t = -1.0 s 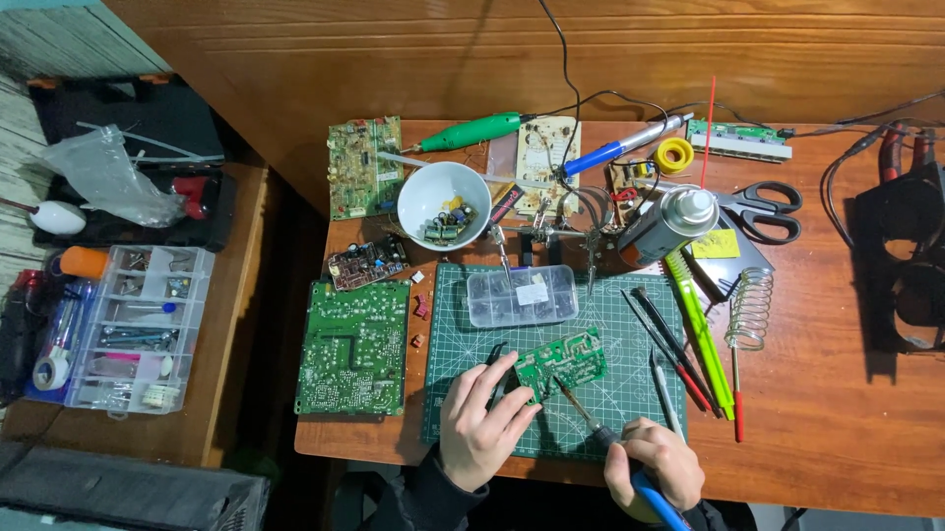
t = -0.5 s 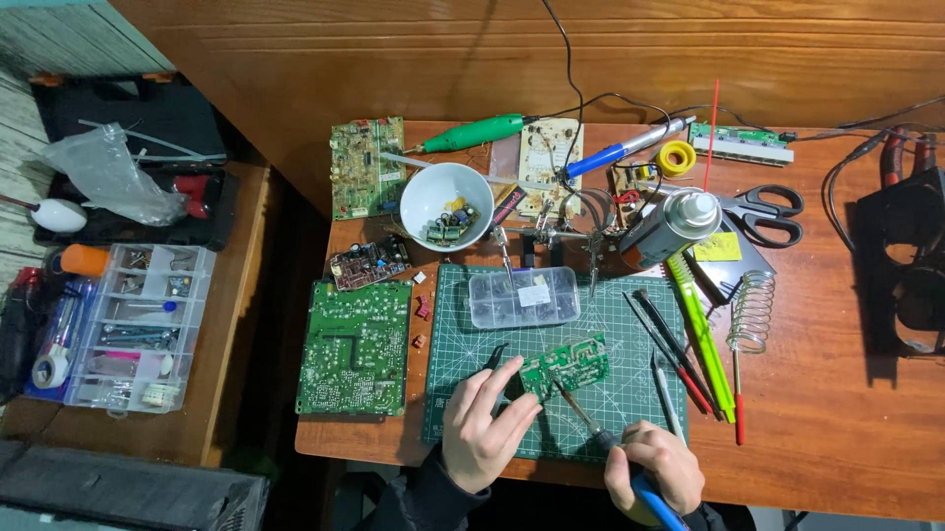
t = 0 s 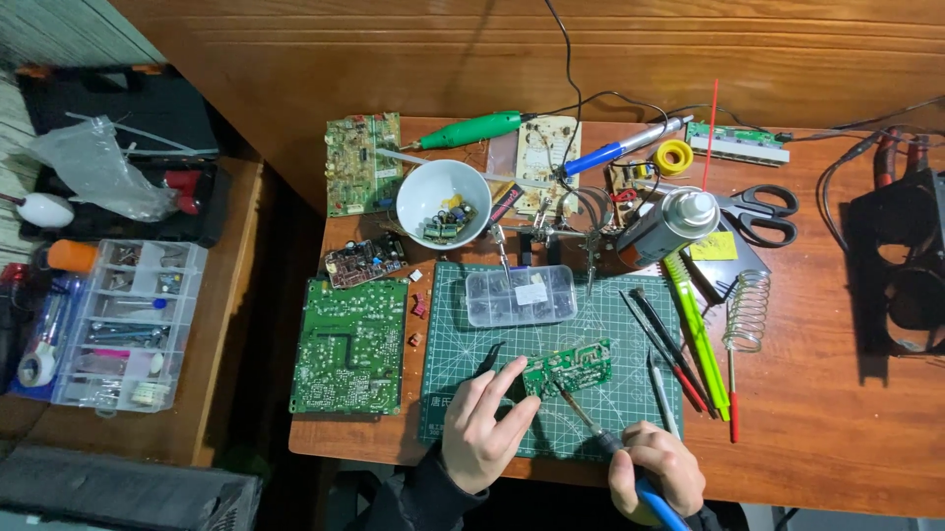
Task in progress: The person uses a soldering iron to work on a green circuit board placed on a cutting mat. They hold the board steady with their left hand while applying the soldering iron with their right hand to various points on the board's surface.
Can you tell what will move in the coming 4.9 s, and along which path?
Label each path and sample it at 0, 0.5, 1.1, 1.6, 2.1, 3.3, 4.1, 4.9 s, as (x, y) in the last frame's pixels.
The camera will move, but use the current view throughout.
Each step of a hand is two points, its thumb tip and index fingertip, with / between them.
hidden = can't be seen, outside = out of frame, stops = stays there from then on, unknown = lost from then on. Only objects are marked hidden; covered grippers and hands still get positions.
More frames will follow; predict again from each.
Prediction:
left hand: (529, 397)/(535, 401) (536, 398)/(532, 400) (540, 401)/(530, 396) (540, 404)/(526, 397) (540, 401)/(528, 379) (538, 402)/(526, 397) stops
right hand: (620, 446)/(621, 460) (615, 445)/(621, 463) (624, 444)/(625, 460) (615, 443)/(621, 463) (646, 448)/(645, 457) (623, 447)/(626, 468) stops

